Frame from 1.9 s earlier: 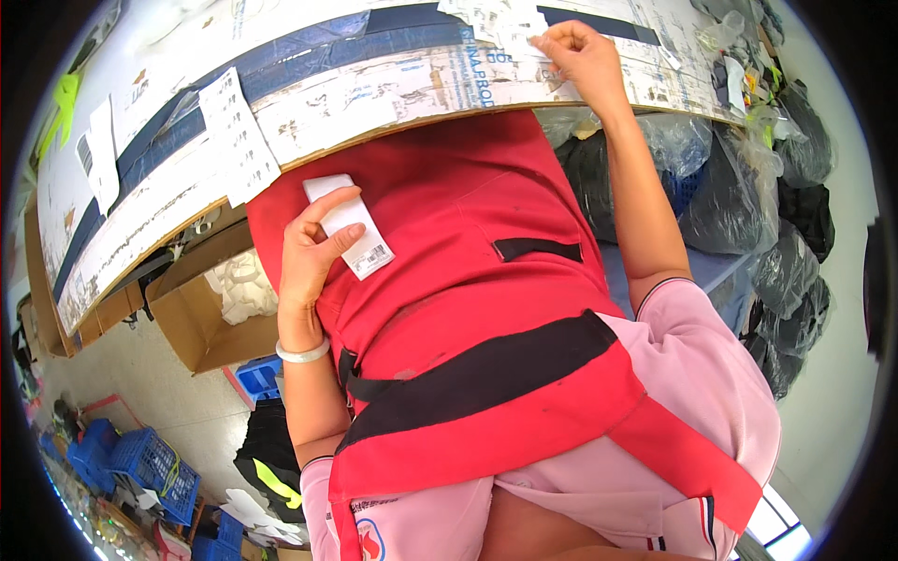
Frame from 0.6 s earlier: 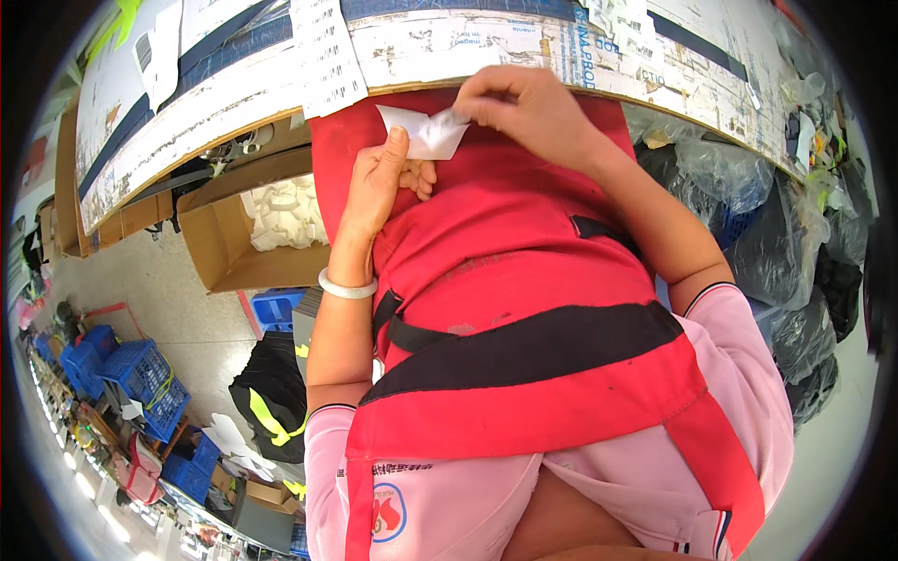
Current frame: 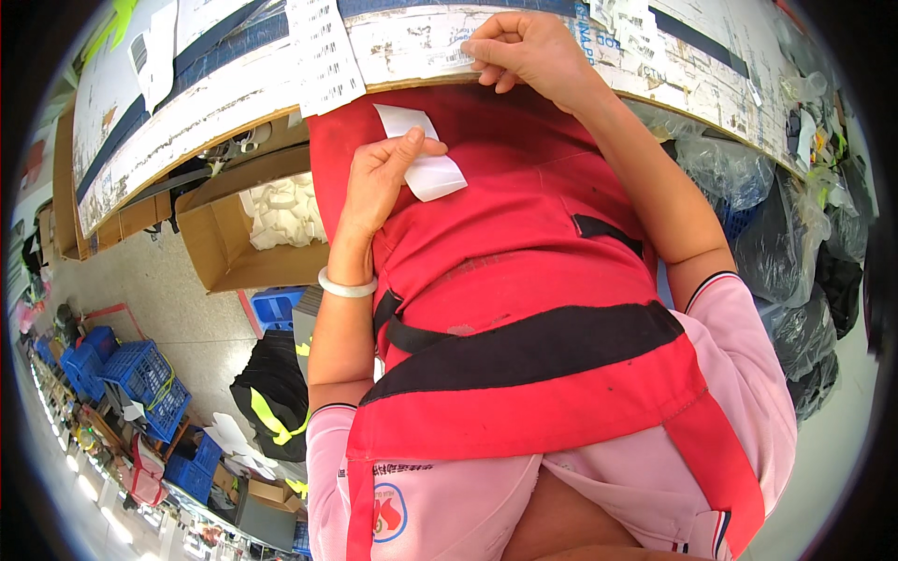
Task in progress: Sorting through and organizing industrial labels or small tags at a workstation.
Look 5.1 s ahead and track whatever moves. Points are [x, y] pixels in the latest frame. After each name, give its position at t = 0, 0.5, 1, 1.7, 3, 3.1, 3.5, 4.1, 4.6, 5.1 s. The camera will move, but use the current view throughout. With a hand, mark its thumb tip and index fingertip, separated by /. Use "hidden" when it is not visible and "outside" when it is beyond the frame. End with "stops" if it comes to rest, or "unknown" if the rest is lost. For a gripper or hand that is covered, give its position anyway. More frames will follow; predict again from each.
short white label backing strip: [420, 153] [420, 155] [421, 153] [298, 199] hidden hidden hidden hidden hidden hidden
white strip of barcode labels: [330, 74] [330, 74] [330, 74] [330, 74] [300, 92] [299, 92] [414, 142] [406, 184] [364, 190] [361, 202]
second white strip of barcode labels: [314, 20] [314, 20] [314, 20] [314, 20] [271, 37] [281, 32] [403, 56] [388, 72] [411, 90] [345, 76]
small barcode sticker: [452, 59] [449, 60] [478, 45] [657, 51] hidden hidden hidden hidden hidden hidden
left hand: [417, 131]/[439, 149] [418, 132]/[439, 149] [417, 134]/[439, 150] [283, 205]/[293, 181] [289, 92]/[260, 71] [287, 88]/[261, 66] [392, 138]/[377, 102] [413, 139]/[420, 126] [348, 142]/[355, 132] [337, 154]/[343, 145]
right hand: [467, 45]/[472, 53] [472, 43]/[474, 53] [506, 33]/[500, 42] [669, 49]/[669, 43] [439, 95]/[431, 92] [421, 102]/[416, 97] [422, 123]/[422, 124] [434, 118]/[433, 120] [476, 131]/[481, 132] [379, 137]/[392, 154]

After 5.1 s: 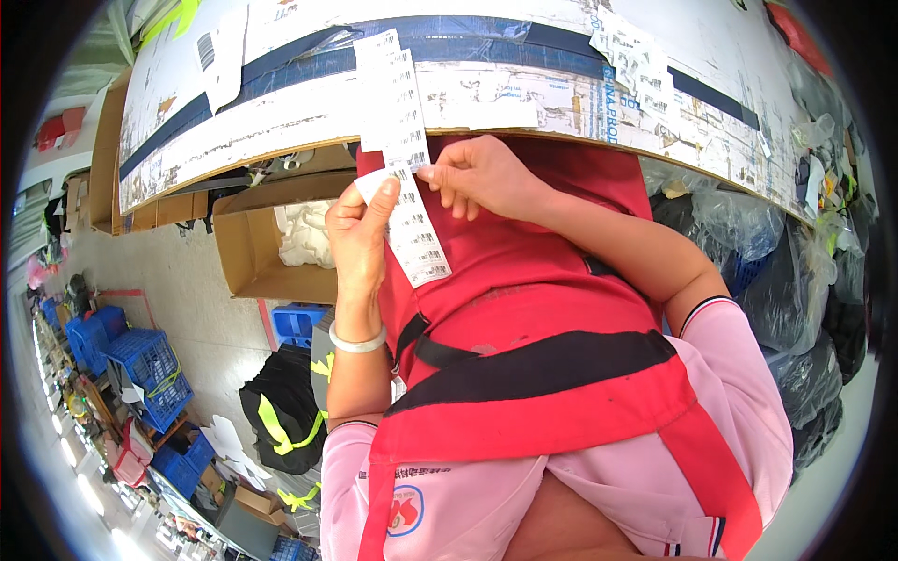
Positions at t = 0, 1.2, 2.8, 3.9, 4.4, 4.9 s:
white strip of barcode labels: [410, 229] [438, 230] hidden [447, 233] stops
small barcode sticker: hidden [453, 193] hidden hidden [506, 97] [496, 111]
plain white rectangular tag: [501, 114] [501, 114] [482, 119] [507, 116] stops
left hand: [391, 184]/[396, 177] [452, 195]/[453, 180] unknown
right hand: [429, 175]/[437, 191] [468, 196]/[462, 201] [470, 136]/[433, 103] [535, 131]/[523, 80] [529, 101]/[525, 94] [511, 104]/[516, 111]

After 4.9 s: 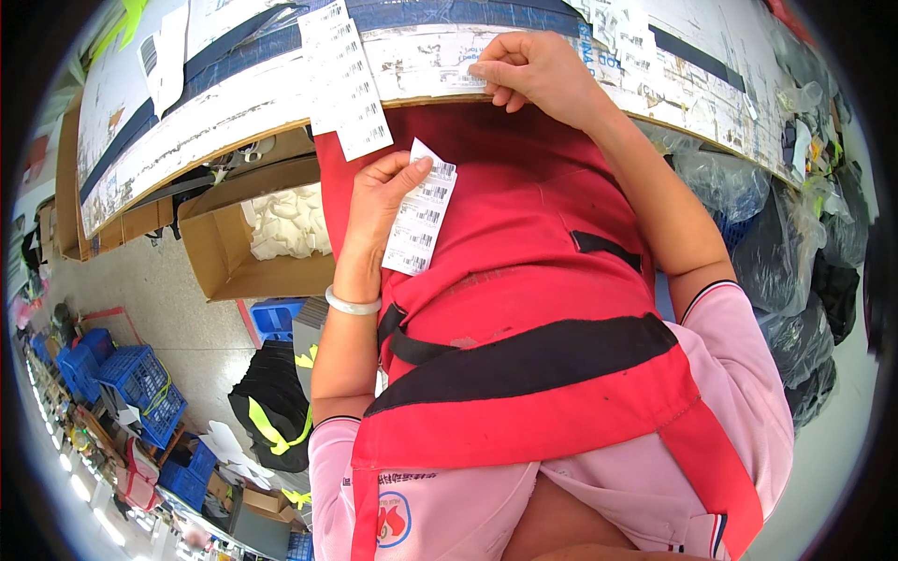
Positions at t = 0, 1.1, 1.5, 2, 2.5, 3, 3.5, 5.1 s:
white strip of barcode labels: [418, 212] [417, 212] [423, 210] [433, 210] [440, 197] [442, 211] [476, 201] [463, 194]
small barcode sticker: [460, 76] [457, 79] [466, 76] [619, 60] hidden hidden hidden hidden
small barcode sticker: hidden hidden hidden hidden [455, 153] [442, 175] [468, 75] [460, 77]
left hand: [427, 163]/[431, 163] [423, 163]/[428, 163] [432, 163]/[434, 164] [444, 165]/[448, 165] [442, 151]/[445, 147] [417, 143]/[438, 154] [422, 142]/[436, 158] [411, 137]/[423, 152]
right hand: [477, 66]/[483, 75] [465, 68]/[480, 77] [482, 69]/[494, 78] [630, 64]/[643, 73] [482, 152]/[477, 150] [464, 170]/[464, 160] [488, 64]/[487, 68] [483, 64]/[486, 72]

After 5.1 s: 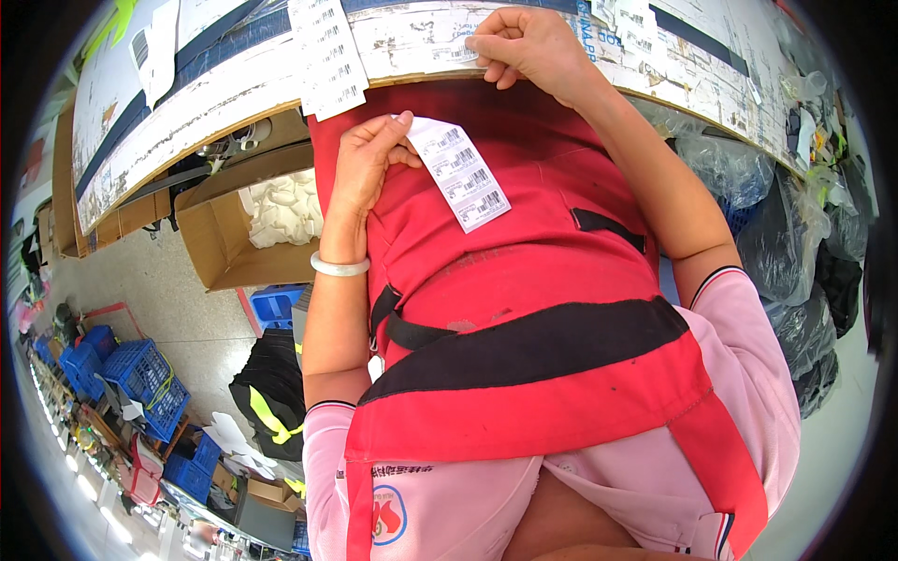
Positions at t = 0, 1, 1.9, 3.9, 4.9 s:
white strip of barcode labels: [460, 173] [458, 163] [462, 168] [420, 179] [449, 165]
small barcode sticker: [455, 53] [638, 29] hidden hidden hidden
small barcode sticker: hidden hidden [440, 130] [621, 23] hidden
left hand: [405, 115]/[418, 131] [402, 111]/[424, 122] [451, 143]/[449, 129] [400, 145]/[410, 124] [448, 155]/[456, 147]
right hand: [478, 39]/[481, 48] [633, 36]/[647, 37] [474, 110]/[474, 116] [638, 25]/[642, 30] [462, 132]/[462, 127]

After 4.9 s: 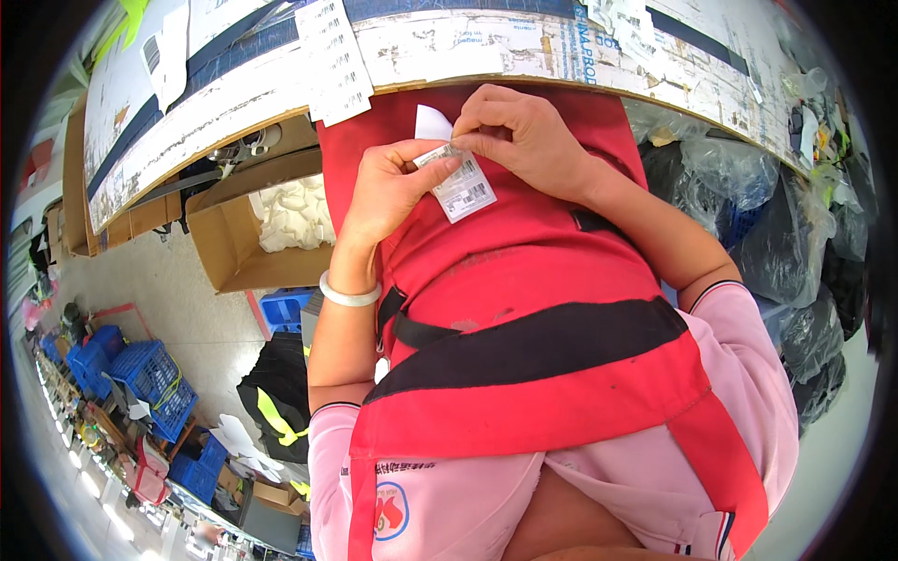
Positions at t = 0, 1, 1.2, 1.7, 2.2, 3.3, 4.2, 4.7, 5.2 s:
white strip of barcode labels: [453, 168] [432, 171] [432, 170] [431, 171] [426, 174] [428, 158] [445, 149] [432, 163] [433, 162]
small barcode sticker: [436, 156] [453, 63] [453, 62] [451, 65] [579, 26] hidden hidden hidden hidden
small barcode sticker: hidden [438, 189] [439, 188] [436, 187] [433, 188] [435, 166] [431, 150] [506, 118] [486, 104]
left hand: [452, 159]/[459, 151] [412, 130]/[437, 145] [413, 130]/[437, 143] [414, 132]/[438, 145] [397, 134]/[426, 141] [419, 141]/[426, 127] [443, 154]/[448, 157] [401, 126]/[437, 151] [407, 127]/[440, 149]
right hand: [465, 136]/[465, 132] [473, 48]/[478, 58] [474, 47]/[478, 55] [468, 48]/[476, 56] [608, 29]/[602, 34] [469, 109]/[462, 96] [463, 131]/[462, 127] [526, 100]/[529, 100] [515, 100]/[509, 89]

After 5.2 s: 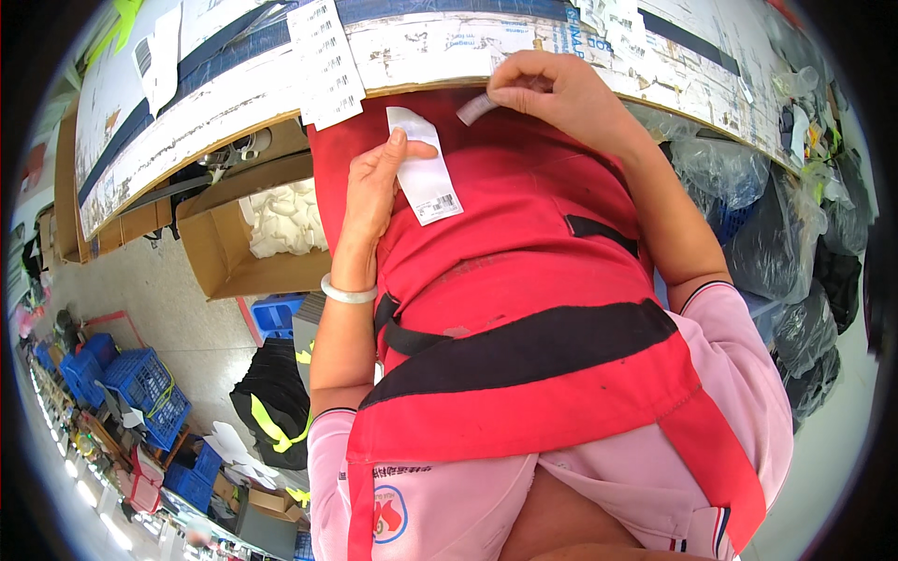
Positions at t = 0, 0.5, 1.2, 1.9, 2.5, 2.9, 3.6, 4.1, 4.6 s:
small barcode sticker: [477, 108] hidden hidden hidden hidden [443, 57] [444, 66] stops
plain white rectangular tag: [456, 66] [397, 75] [432, 66] [454, 65] [454, 65] [446, 73] stops
right hand: [506, 104]/[500, 92] [421, 95]/[373, 64] [437, 80]/[406, 33] [472, 79]/[449, 23] [483, 80]/[465, 18] [464, 62]/[461, 44] [458, 52]/[466, 60] stops

